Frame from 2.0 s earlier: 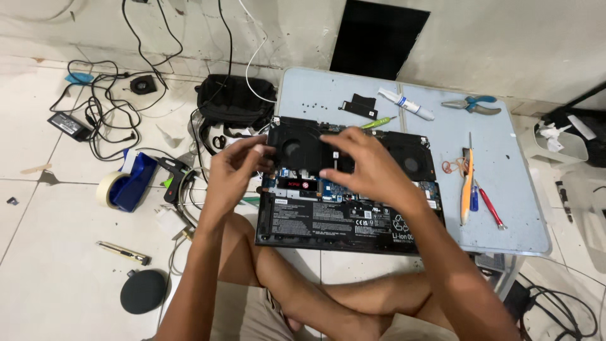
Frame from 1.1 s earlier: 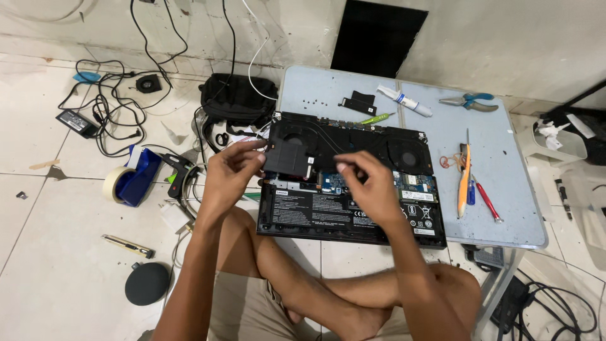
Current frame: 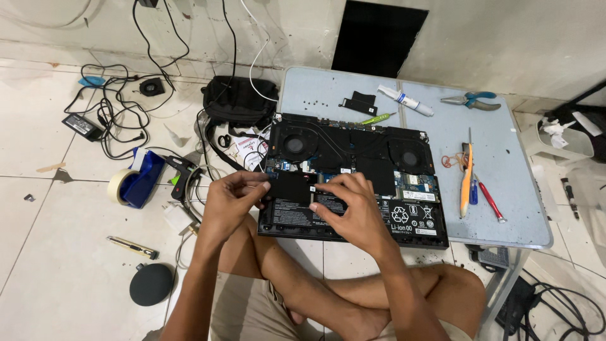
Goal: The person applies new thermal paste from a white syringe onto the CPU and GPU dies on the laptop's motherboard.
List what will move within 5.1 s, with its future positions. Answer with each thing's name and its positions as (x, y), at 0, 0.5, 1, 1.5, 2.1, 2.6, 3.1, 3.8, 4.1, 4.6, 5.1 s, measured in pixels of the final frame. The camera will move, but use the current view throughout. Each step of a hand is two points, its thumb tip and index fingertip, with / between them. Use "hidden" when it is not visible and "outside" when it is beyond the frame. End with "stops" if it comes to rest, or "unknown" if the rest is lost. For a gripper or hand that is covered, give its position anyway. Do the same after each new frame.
left hand: (270, 193)/(266, 180) (270, 187)/(265, 176) (271, 188)/(271, 176) (270, 189)/(270, 179) (267, 187)/(269, 180) (248, 191)/(269, 179) (252, 191)/(270, 181) (256, 191)/(270, 177) (268, 187)/(271, 174) stops
right hand: (315, 212)/(316, 194) (318, 204)/(319, 187) (318, 196)/(320, 184) (321, 197)/(319, 187) (328, 194)/(319, 186) (331, 194)/(319, 188) stops

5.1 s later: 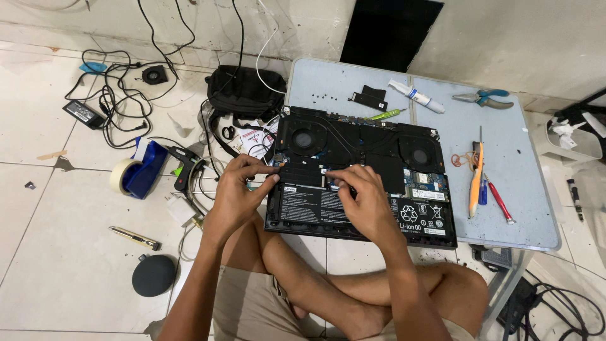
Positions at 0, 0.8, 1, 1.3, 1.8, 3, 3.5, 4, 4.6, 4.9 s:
small black SSD shield plate: (370, 98) (370, 98) (370, 98) (370, 98) (370, 98) (385, 88) (471, 146) (444, 176) (435, 186) (438, 189)
left hand: (277, 181)/(278, 173) (278, 181)/(278, 175) (278, 179)/(283, 169) (283, 178)/(288, 174) (287, 176)/(291, 173) (336, 150)/(339, 140) (432, 158)/(429, 149) (419, 183)/(415, 171) (408, 193)/(408, 187) (411, 199)/(411, 190)
right hand: (344, 191)/(327, 183) (342, 193)/(326, 185) (342, 194)/(326, 185) (341, 194)/(327, 184) (345, 188)/(334, 178) (381, 113)/(383, 78) (468, 176)/(486, 127) (455, 212)/(460, 187) (447, 211)/(450, 194) (450, 213)/(454, 196)

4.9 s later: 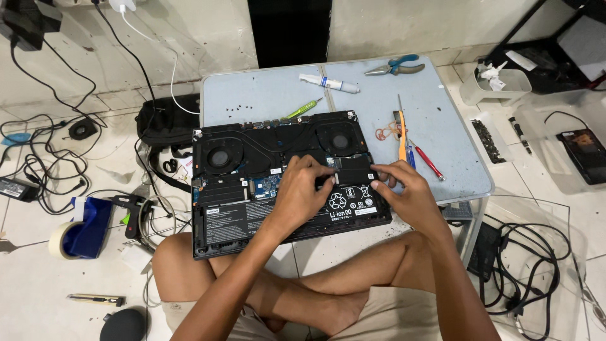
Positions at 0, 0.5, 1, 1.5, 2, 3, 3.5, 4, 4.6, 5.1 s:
left hand: (331, 187)/(332, 179) (328, 188)/(333, 179) (321, 187)/(331, 180) (318, 186)/(331, 181) (332, 190)/(330, 178) (332, 190)/(330, 179) (331, 189)/(331, 178) (302, 178)/(304, 169) (327, 164)/(327, 160) (330, 163)/(327, 159)
right hand: (375, 190)/(373, 172) (375, 185)/(372, 168) (375, 185)/(371, 167) (374, 185)/(370, 167) (375, 184)/(370, 167) (393, 180)/(375, 172) (389, 180)/(374, 171) (343, 165)/(339, 157) (338, 168)/(337, 161) (338, 166)/(338, 159)

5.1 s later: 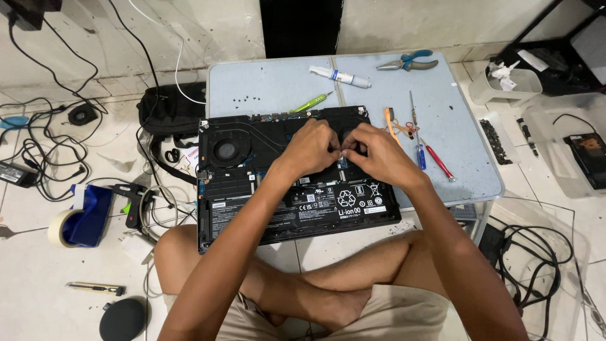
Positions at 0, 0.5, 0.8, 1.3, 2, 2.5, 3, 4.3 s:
left hand: (339, 159)/(336, 155) (340, 157)/(336, 154) (339, 159)/(335, 153) (336, 157)/(336, 159) (324, 177)/(324, 140) (343, 236)/(324, 141) (339, 235)/(325, 139) (212, 185)/(210, 177)
right hand: (348, 163)/(348, 155) (350, 161)/(349, 155) (349, 161)/(350, 155) (346, 163)/(348, 156) (343, 167)/(345, 162) (343, 171)/(346, 164) (343, 169)/(343, 164) (251, 172)/(247, 167)

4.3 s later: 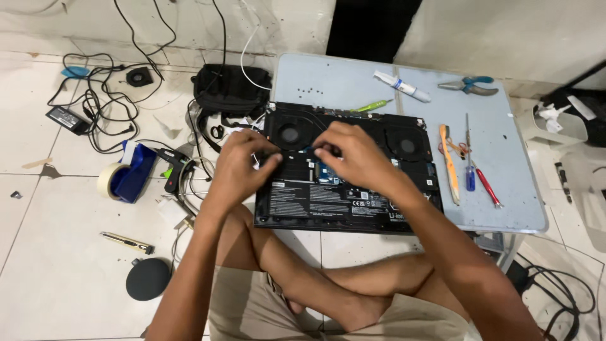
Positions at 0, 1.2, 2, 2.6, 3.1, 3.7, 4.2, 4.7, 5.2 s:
large black SSD shield plate: (293, 169) (292, 168) (292, 165) (310, 171) (326, 132) (335, 137) stops
left hand: (281, 164)/(279, 156) (274, 181)/(269, 168) (271, 180)/(268, 167) (289, 192)/(286, 175) (314, 148)/(310, 135) (289, 166)/(292, 160) (298, 166)/(297, 164) (299, 167)/(294, 160) (299, 166)/(294, 160)
right hand: (321, 159)/(317, 153) (321, 181)/(320, 178) (316, 184)/(320, 175) (334, 201)/(340, 183) (348, 159)/(352, 134) (349, 159)/(357, 140) stops

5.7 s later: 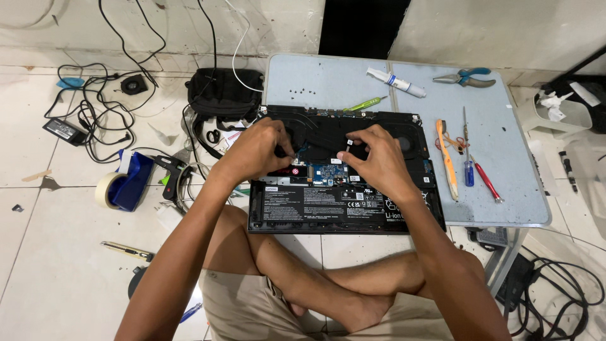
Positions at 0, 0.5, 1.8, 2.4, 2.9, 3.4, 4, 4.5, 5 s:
right hand: (342, 163)/(349, 143) (342, 162)/(349, 142) (340, 163)/(347, 144) (353, 157)/(360, 136) (404, 142)/(423, 131) (412, 145)/(429, 137) (409, 147)/(429, 137) stops

